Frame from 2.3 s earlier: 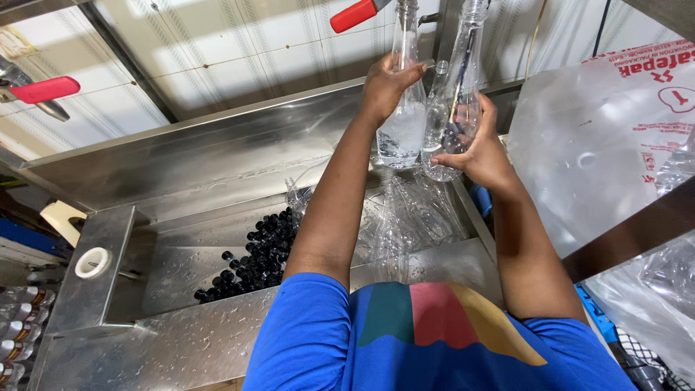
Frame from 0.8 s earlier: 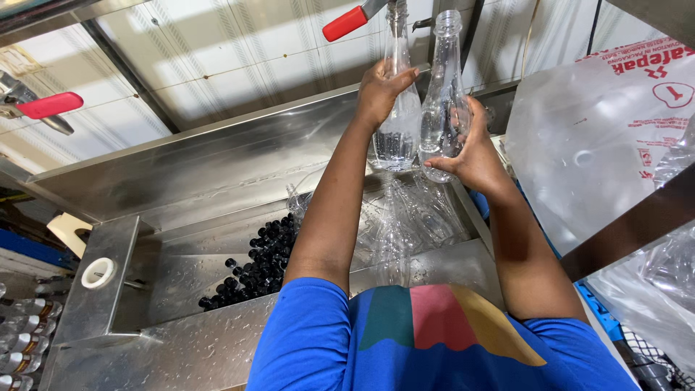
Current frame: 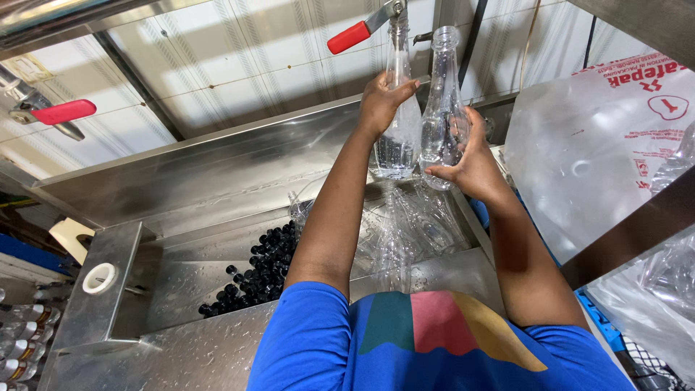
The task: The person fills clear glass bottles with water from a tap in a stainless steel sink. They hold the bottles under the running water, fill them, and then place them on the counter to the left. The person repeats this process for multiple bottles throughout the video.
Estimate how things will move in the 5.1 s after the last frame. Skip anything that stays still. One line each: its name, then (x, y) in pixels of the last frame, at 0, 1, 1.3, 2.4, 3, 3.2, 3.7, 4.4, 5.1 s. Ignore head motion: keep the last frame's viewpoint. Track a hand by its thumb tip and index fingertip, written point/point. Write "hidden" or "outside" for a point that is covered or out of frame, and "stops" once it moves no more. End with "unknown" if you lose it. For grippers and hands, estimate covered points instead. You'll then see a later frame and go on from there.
clear bottle: (397, 126) (406, 124) (409, 122) (379, 116) (351, 140) (349, 137) (346, 143) stops
clear bottle: (443, 123) (448, 119) (444, 106) (432, 106) (402, 115) (403, 123) (406, 118) (396, 123) (402, 132)
clear bottle: hidden hidden hidden hidden hidden hidden (324, 194) (396, 150) (450, 135)
left hand: (419, 82)/(408, 80) (420, 86)/(407, 86) (419, 98)/(400, 94) (400, 108)/(379, 106) (366, 139)/(344, 136) (362, 136)/(346, 134) (334, 194)/(316, 180) (399, 127)/(395, 116) (404, 76)/(390, 73)
right hand: (424, 170)/(467, 107) (430, 166)/(473, 103) (438, 151)/(468, 98) (427, 154)/(456, 99) (386, 162)/(416, 109) (386, 166)/(413, 113) (389, 167)/(417, 115) (419, 143)/(424, 133) (429, 187)/(452, 130)

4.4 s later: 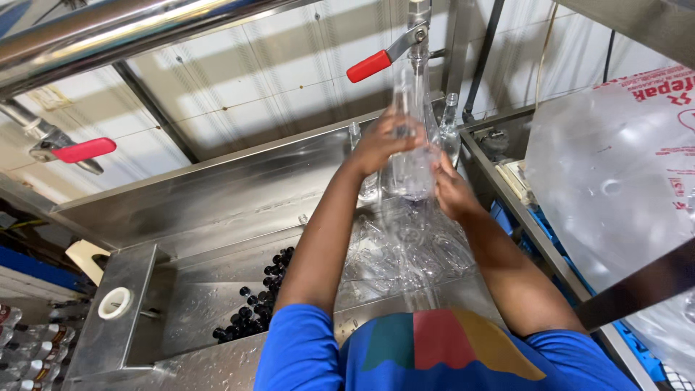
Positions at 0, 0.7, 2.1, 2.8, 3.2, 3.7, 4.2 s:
clear bottle: (413, 141) (421, 153) stops
clear bottle: (413, 168) (469, 153) (461, 154) (466, 153) (467, 152) (463, 156) (462, 158)
left hand: (417, 147)/(413, 136) (421, 96)/(405, 92) (433, 107)/(425, 104) (435, 106)/(425, 104) (438, 106)/(409, 90) (435, 106)/(425, 104) (437, 106)/(421, 107)
right hand: (436, 161)/(440, 150) (449, 206)/(470, 148) (445, 204)/(483, 147) (446, 202)/(491, 145) (448, 198)/(493, 143) (446, 202)/(477, 154) (445, 203)/(477, 155)

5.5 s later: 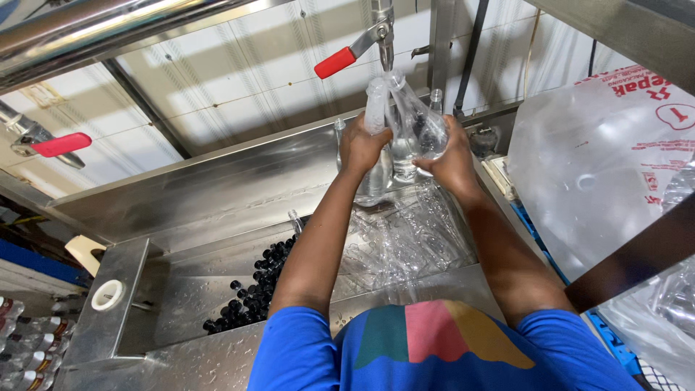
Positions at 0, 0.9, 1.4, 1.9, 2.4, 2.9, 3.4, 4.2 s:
clear bottle: (375, 154) (371, 152) (331, 171) (325, 168) stops
clear bottle: (420, 125) (429, 123) (392, 138) (411, 140) (398, 141) stops
clear bottle: hidden hidden hidden hidden hidden hidden (445, 206) (446, 139)
left hand: (394, 131)/(380, 121) (394, 125)/(369, 110) (336, 137)/(325, 146) (331, 156)/(301, 156) (421, 102)/(411, 91) (417, 100)/(406, 97) (418, 100)/(405, 89) (420, 106)/(408, 101)
right hand: (412, 167)/(439, 120) (418, 169)/(452, 127) (374, 173)/(398, 128) (412, 183)/(415, 151) (449, 199)/(450, 213) (457, 248)/(471, 233) (440, 206)/(452, 203) (440, 175)/(468, 133)

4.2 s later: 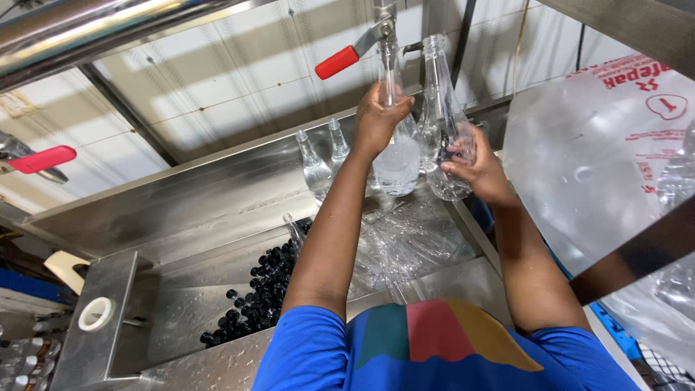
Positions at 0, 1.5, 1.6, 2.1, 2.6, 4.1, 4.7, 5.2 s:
clear bottle: (395, 141) (395, 135) (397, 133) (397, 132) (397, 132) (381, 146) (356, 152) (363, 150)
clear bottle: (443, 133) (396, 183) (400, 175) (388, 167) (385, 168) (424, 119) (410, 122) (424, 122)
left hand: (417, 100)/(404, 95) (409, 97)/(373, 76) (409, 98)/(372, 76) (411, 97)/(388, 87) (412, 97)/(396, 86) (399, 117)/(383, 113) (374, 124)/(357, 121) (381, 127)/(366, 114)
right hand: (439, 169)/(464, 126) (418, 232)/(419, 152) (427, 226)/(422, 154) (417, 217)/(419, 137) (413, 217)/(414, 130) (416, 166)/(444, 120) (401, 171)/(427, 120) (416, 169)/(443, 123)

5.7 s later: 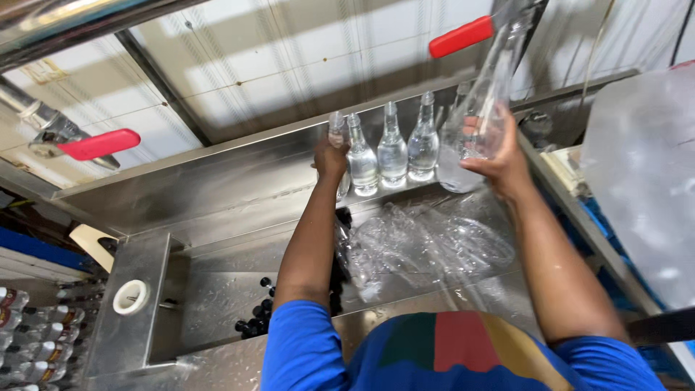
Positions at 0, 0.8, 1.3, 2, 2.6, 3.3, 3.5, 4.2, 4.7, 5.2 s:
clear bottle: (476, 122) (481, 133) (483, 134) (473, 131) (474, 133) (473, 124) (473, 130) (458, 136) (470, 133) (469, 133)
clear bottle: hidden hidden (472, 227) (532, 146) (517, 167) (526, 141) (530, 139) (524, 155) (529, 134) (531, 136)
left hand: (349, 144)/(334, 131) (447, 98)/(434, 79) (519, 96)/(493, 82) (505, 96)/(482, 88) (507, 96)/(484, 89) (510, 93)/(482, 82) (511, 93)/(484, 82) (482, 90)/(461, 79) (506, 92)/(481, 86) (502, 92)/(477, 86)
right hand: (457, 164)/(493, 109) (469, 173)/(486, 124) (464, 245)/(477, 211) (523, 200)/(528, 138) (526, 202)/(503, 157) (513, 185)/(536, 142) (503, 189)/(541, 144) (489, 207)/(544, 132) (498, 192)/(549, 131) (498, 191)/(549, 131)

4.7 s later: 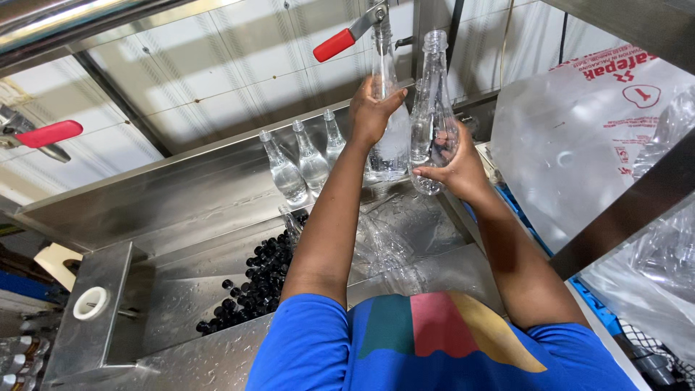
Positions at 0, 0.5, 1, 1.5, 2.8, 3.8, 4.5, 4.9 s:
clear bottle: (388, 127) (386, 127) (386, 126) (389, 124) (363, 129) (261, 179) stops
clear bottle: (432, 125) (432, 126) (430, 126) (437, 122) (407, 111) (399, 122) (409, 125) (411, 126)
left hand: (409, 91)/(392, 88) (405, 91)/(388, 88) (401, 91)/(384, 91) (402, 95)/(387, 95) (379, 118)/(358, 109) (275, 169)/(261, 166) (281, 180)/(252, 175) (304, 195)/(287, 195)
right hand: (413, 175)/(450, 122) (411, 173)/(449, 121) (411, 173)/(447, 122) (419, 165)/(455, 114) (400, 155)/(425, 107) (390, 152)/(410, 118) (403, 151)/(415, 118) (402, 155)/(415, 122)

